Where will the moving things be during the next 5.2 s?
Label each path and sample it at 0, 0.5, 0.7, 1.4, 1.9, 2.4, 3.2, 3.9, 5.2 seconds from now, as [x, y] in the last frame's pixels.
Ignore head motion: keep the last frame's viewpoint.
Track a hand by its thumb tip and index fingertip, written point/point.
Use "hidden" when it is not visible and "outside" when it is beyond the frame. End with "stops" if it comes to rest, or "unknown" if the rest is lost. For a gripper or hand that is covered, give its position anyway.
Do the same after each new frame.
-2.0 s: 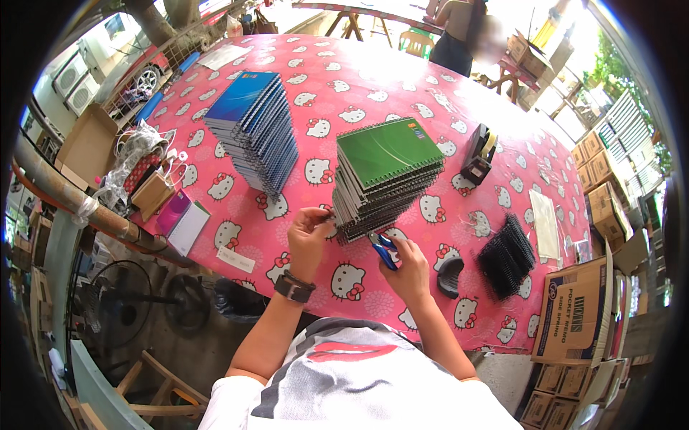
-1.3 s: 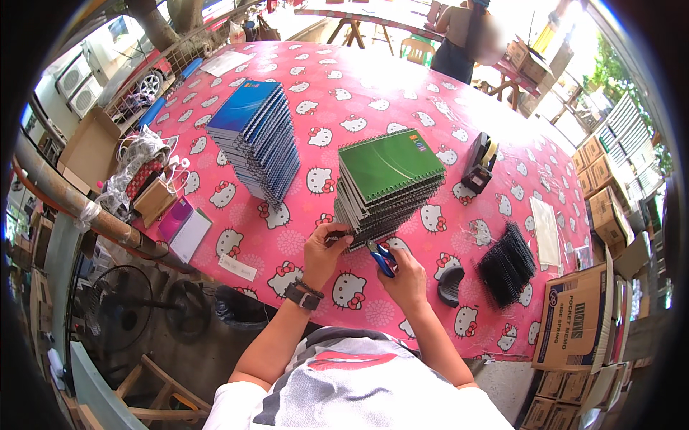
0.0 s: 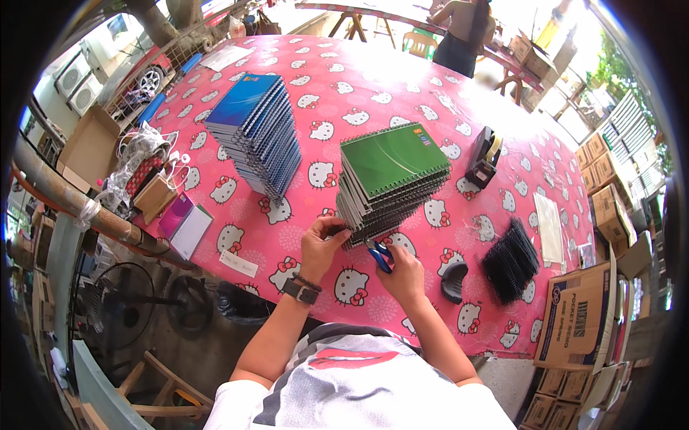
blue-handled cutting pliers: [381, 256] [377, 254] [389, 259] [386, 265] [395, 264] [399, 263] [391, 264] [393, 259] [374, 260]
left hand: [349, 233]/[342, 221] [345, 229]/[338, 219] [325, 225]/[321, 215] [315, 255]/[310, 250] [173, 262]/[171, 262] [206, 287]/[205, 285] [349, 230]/[353, 220] [590, 388]/[597, 394] [336, 239]/[329, 224]
right hand: [379, 266]/[386, 245] [376, 263]/[383, 245] [388, 270]/[393, 252] [382, 273]/[395, 256] [391, 270]/[402, 254] [394, 270]/[403, 252] [386, 272]/[398, 256] [388, 266]/[401, 251] [374, 274]/[386, 253]

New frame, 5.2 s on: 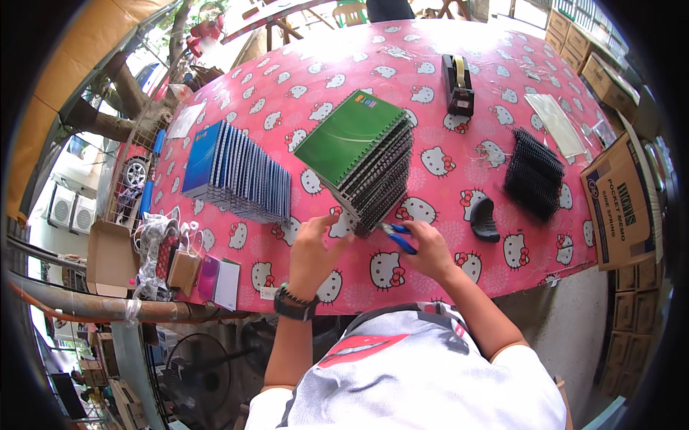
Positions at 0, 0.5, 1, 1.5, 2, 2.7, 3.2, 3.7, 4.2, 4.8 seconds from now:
left hand: [347, 234]/[335, 224] [363, 227]/[358, 223] [361, 229]/[356, 222] [361, 229]/[356, 225] [362, 228]/[357, 224] stops

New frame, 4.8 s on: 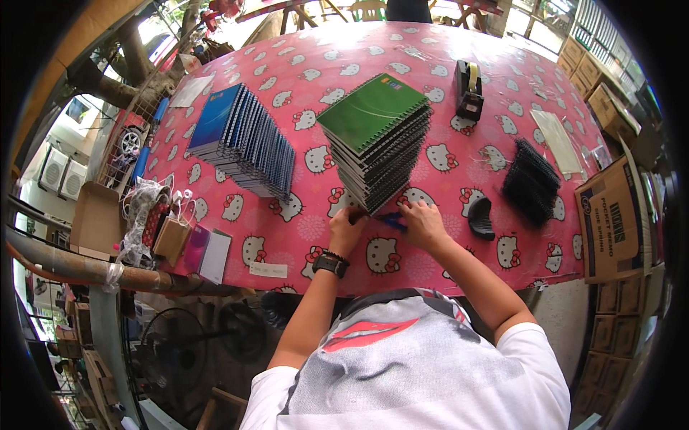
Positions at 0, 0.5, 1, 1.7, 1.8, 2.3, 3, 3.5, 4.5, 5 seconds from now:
blue-handled cutting pliers: [391, 220] [390, 219] [416, 218] [426, 217] [423, 221] [418, 219] [390, 198] [391, 195] [433, 227] [424, 230]
left hand: [364, 217]/[359, 210] [369, 219]/[360, 211] [298, 239]/[291, 237] [224, 296]/[215, 295] [219, 280]/[210, 278] [345, 119]/[320, 81] [403, 141]/[383, 81] [401, 137]/[382, 82] [402, 138]/[381, 79] [422, 136]/[415, 106]
right hand: [402, 228]/[403, 213] [402, 228]/[402, 212] [418, 226]/[420, 213] [422, 226]/[425, 209] [422, 226]/[423, 211] [416, 234]/[423, 213] [388, 214]/[392, 172] [393, 214]/[392, 179] [441, 217]/[426, 219] [435, 221]/[415, 223]

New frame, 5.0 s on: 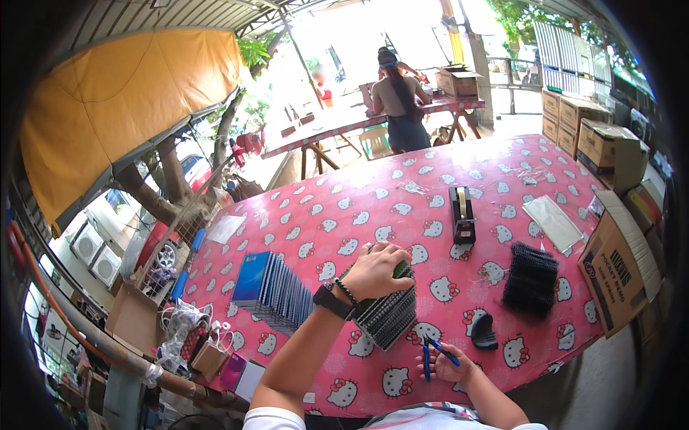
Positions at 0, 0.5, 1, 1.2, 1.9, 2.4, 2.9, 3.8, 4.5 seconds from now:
blue-handled cutting pliers: [434, 354] [433, 353] [431, 354] [430, 354] [432, 352] [394, 351] [390, 343] [396, 351] [389, 347]
left hand: [413, 285]/[406, 259] [408, 264]/[408, 250] [395, 260]/[388, 234] [386, 275]/[367, 243] [359, 262]/[350, 247] [391, 300]/[377, 247] unknown

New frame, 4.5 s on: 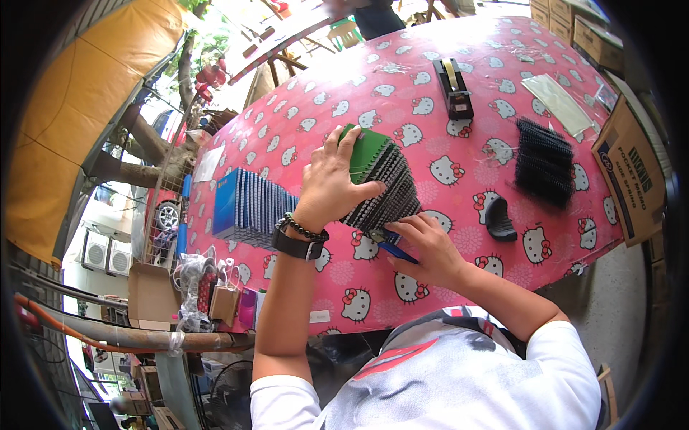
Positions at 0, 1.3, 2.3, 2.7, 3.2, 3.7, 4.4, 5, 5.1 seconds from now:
blue-handled cutting pliers: [392, 246] [393, 241] [408, 255] [404, 249] [422, 255] [447, 246] stops
right hand: [395, 260]/[390, 227] [399, 251]/[394, 235] [400, 248]/[394, 245] [407, 257]/[402, 228] [430, 251]/[413, 247] [456, 233]/[435, 237] [454, 234]/[432, 238] stops

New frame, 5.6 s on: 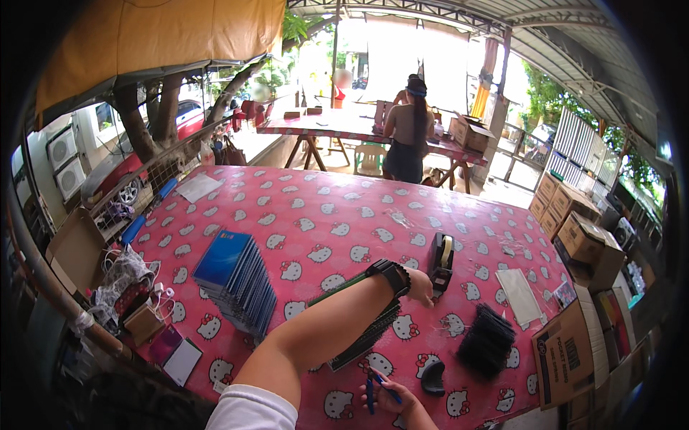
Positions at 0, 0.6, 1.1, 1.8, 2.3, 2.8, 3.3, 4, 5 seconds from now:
blue-handled cutting pliers: [377, 387] [370, 392] [372, 391] [375, 383] [371, 400] [366, 384] [351, 378] stops
left hand: [430, 311]/[426, 294] [438, 281]/[466, 246] [441, 278]/[441, 277] [400, 297]/[412, 268] [369, 328]/[377, 291] [368, 321]/[368, 262] stops
right hand: [387, 383]/[369, 371] [379, 392]/[363, 372] [380, 390]/[365, 370] [390, 372]/[372, 366] [384, 389]/[366, 389] [363, 396]/[369, 373] [349, 384]/[352, 363] [350, 384]/[351, 363] [348, 387]/[348, 368]

